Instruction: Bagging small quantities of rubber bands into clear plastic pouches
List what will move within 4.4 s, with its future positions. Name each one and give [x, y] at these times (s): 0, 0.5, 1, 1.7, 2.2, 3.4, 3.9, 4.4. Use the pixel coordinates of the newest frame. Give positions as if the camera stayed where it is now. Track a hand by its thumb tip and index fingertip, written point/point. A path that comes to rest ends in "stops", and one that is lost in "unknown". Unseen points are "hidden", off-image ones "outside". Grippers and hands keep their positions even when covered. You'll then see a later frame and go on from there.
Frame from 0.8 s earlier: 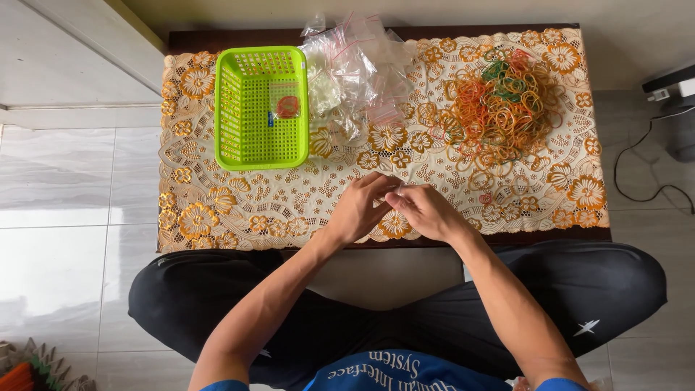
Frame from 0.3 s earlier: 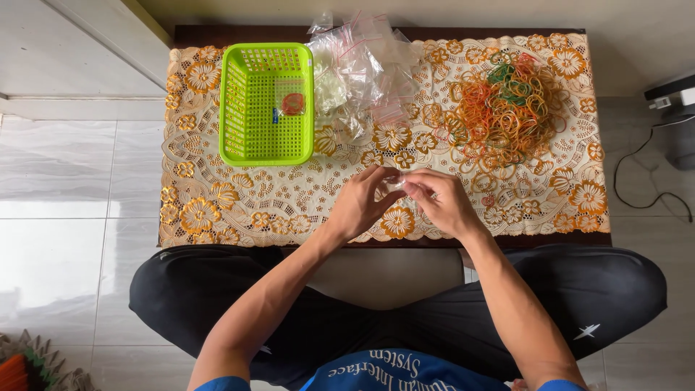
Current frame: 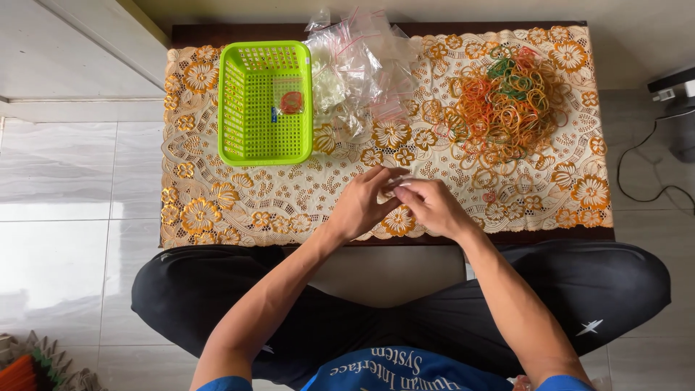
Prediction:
small clear plastic pouch: [395, 182] [396, 172] [392, 168] [388, 161] [380, 153] [398, 189] [385, 180] [389, 179]
left hand: [405, 198]/[407, 172] [397, 184]/[394, 169] [398, 186]/[377, 139] [391, 172]/[381, 152] [384, 168]/[373, 149] [398, 195]/[401, 180] [391, 187]/[393, 174] [397, 189]/[396, 170]
right hand: [393, 189]/[388, 193] [421, 176]/[408, 168] [418, 179]/[405, 169] [485, 182]/[484, 172] [484, 180]/[481, 183] [390, 195]/[394, 206] [430, 176]/[411, 203] [426, 179]/[404, 179]

